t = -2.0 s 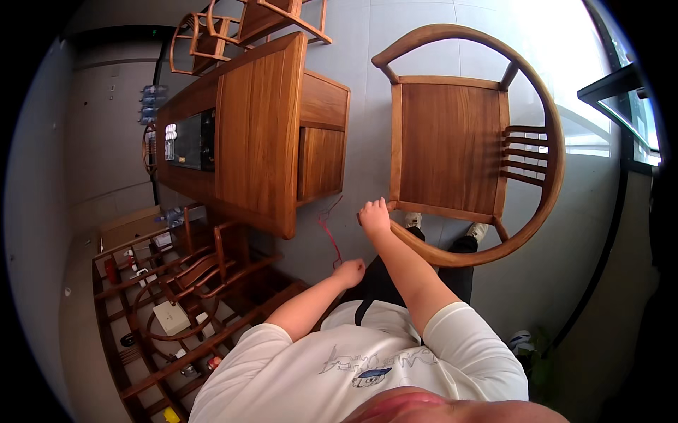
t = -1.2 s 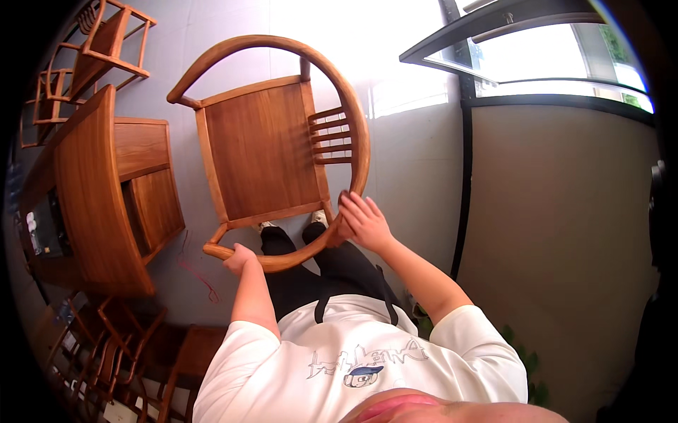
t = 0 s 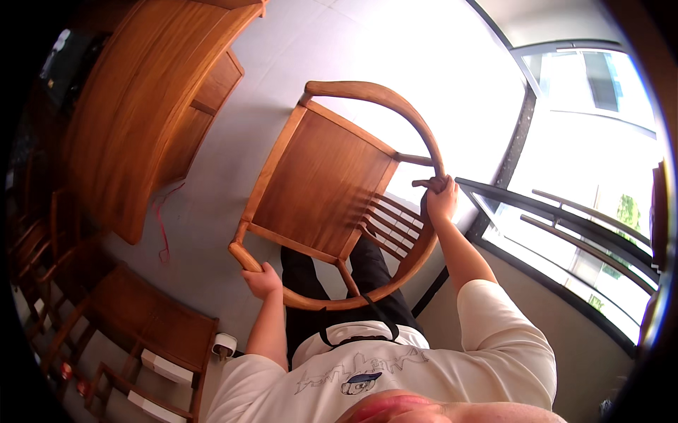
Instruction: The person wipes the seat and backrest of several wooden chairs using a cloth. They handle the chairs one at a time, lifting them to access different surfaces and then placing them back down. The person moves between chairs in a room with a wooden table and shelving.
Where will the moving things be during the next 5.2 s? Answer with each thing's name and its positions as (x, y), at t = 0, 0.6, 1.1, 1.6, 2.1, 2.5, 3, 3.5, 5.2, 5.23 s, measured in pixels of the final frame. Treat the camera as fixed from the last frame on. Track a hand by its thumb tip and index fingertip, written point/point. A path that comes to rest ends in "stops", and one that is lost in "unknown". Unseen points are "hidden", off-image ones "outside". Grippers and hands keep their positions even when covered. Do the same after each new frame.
brown cleaning cloth: (430, 194) (428, 157) (339, 91) (323, 91) (315, 89) (292, 128) (298, 227) (285, 175) (372, 161) (372, 161)
right hand: (433, 188)/(448, 175) (426, 147)/(433, 126) (333, 88)/(331, 75) (318, 87)/(320, 74) (306, 81)/(308, 75) (293, 128)/(290, 114) (320, 227)/(303, 220) (300, 183)/(289, 170) (361, 171)/(362, 152) (356, 175)/(357, 156)

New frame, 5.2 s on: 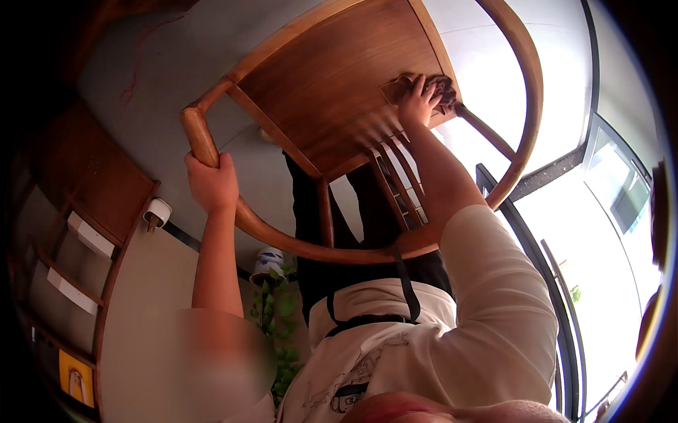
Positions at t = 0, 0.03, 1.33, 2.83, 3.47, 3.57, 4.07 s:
brown cleaning cloth: (424, 91) (425, 92) (336, 25) (312, 55) (349, 160) (349, 161) (342, 160)
right hand: (404, 92)/(418, 75) (396, 93)/(410, 75) (332, 42)/(337, 16) (303, 83)/(306, 56) (335, 153)/(352, 142) (337, 151)/(356, 150) (339, 159)/(338, 150)

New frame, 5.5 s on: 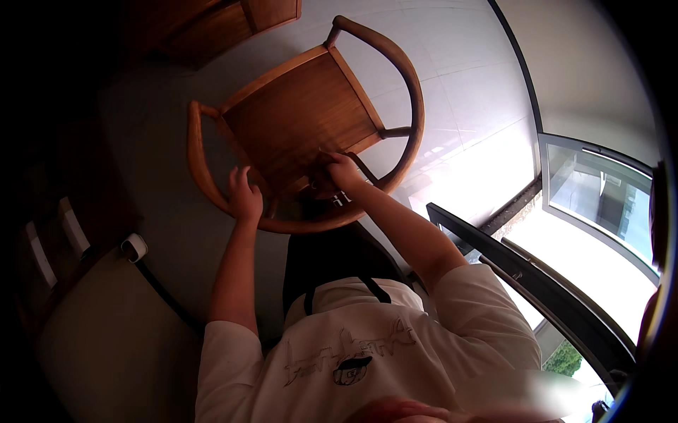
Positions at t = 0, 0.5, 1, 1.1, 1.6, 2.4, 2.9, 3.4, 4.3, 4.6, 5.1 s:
brown cleaning cloth: (323, 176) (335, 137) (348, 98) (302, 102) (274, 178) (397, 73) (350, 41) (335, 11) outside outside outside
left hand: (247, 185)/(246, 169) (294, 209)/(290, 201) (305, 207)/(304, 207) (305, 210)/(304, 210) (307, 210)/(306, 211) (307, 213)/(308, 215) (312, 220)/(310, 221) (332, 114)/(315, 116) (328, 47)/(319, 64) (334, 56)/(326, 68) (337, 63)/(320, 71)

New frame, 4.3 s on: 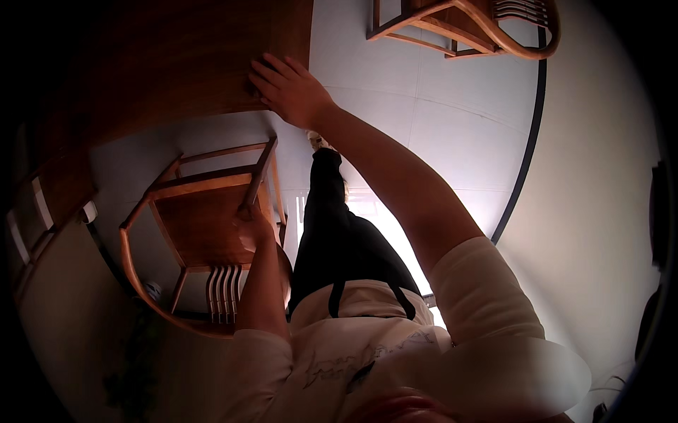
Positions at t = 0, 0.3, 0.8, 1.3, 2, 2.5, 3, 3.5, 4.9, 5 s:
brown cleaning cloth: (262, 80) (272, 11) (449, 38) (450, 12) (488, 44) (542, 55) (547, 22) outside outside outside
left hand: (252, 204)/(239, 215) (256, 212)/(244, 219) (254, 222)/(238, 219) (398, 131)/(395, 130) (423, 17)/(408, 29) (439, 9)/(424, 17) (428, 17)/(415, 25) (420, 21)/(407, 26) (430, 24)/(418, 33) (431, 23)/(419, 32)
right hand: (262, 93)/(253, 72) (270, 14)/outside (455, 21)/(455, 14) (453, 23)/(457, 6) (491, 56)/(488, 38) (542, 49)/(556, 50) (545, 17)/(553, 14) outside unknown

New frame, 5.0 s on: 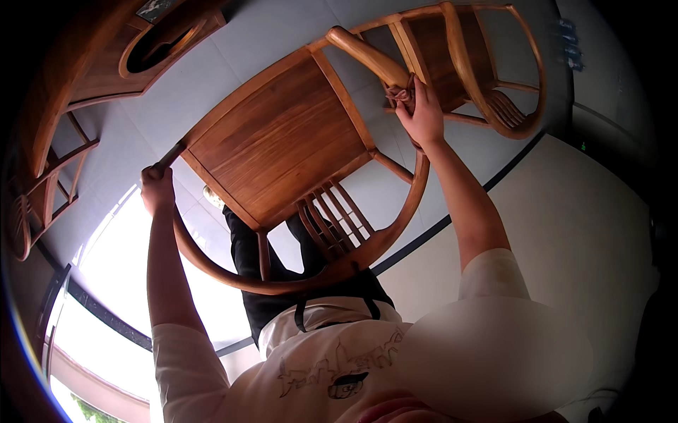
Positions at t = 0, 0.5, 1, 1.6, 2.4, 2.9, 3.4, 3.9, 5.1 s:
brown cleaning cloth: (403, 96) (345, 40) (306, 31) (196, 138) (220, 150) (359, 121) (341, 140) (339, 133) (292, 221)
right hand: (401, 102)/(417, 77) (350, 52)/(353, 27) (312, 31)/(311, 23) (202, 150)/(198, 131) (234, 148)/(223, 136) (353, 119)/(364, 106) (334, 138)/(343, 131) (337, 137)/(348, 130) (289, 211)/(294, 207)

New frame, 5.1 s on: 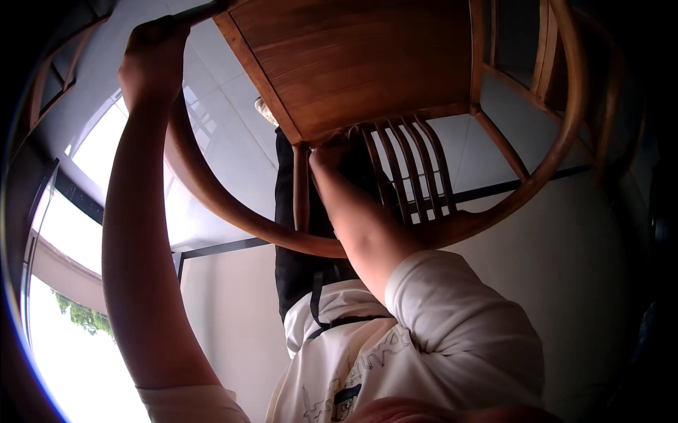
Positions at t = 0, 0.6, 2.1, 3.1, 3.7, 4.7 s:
brown cleaning cloth: (339, 142) (405, 104) (367, 134) (465, 185) (450, 181) (478, 250)
left hand: (180, 25)/(164, 27) (193, 22)/(168, 31) (189, 16)/(170, 20) (197, 15)/(164, 5) (265, 172)/(254, 140) (408, 182)/(394, 160)
right hand: (341, 129)/(346, 125) (398, 100)/(405, 101) (368, 136)/(363, 134) (455, 199)/(456, 192) (442, 184)/(447, 182) (472, 244)/(464, 239)

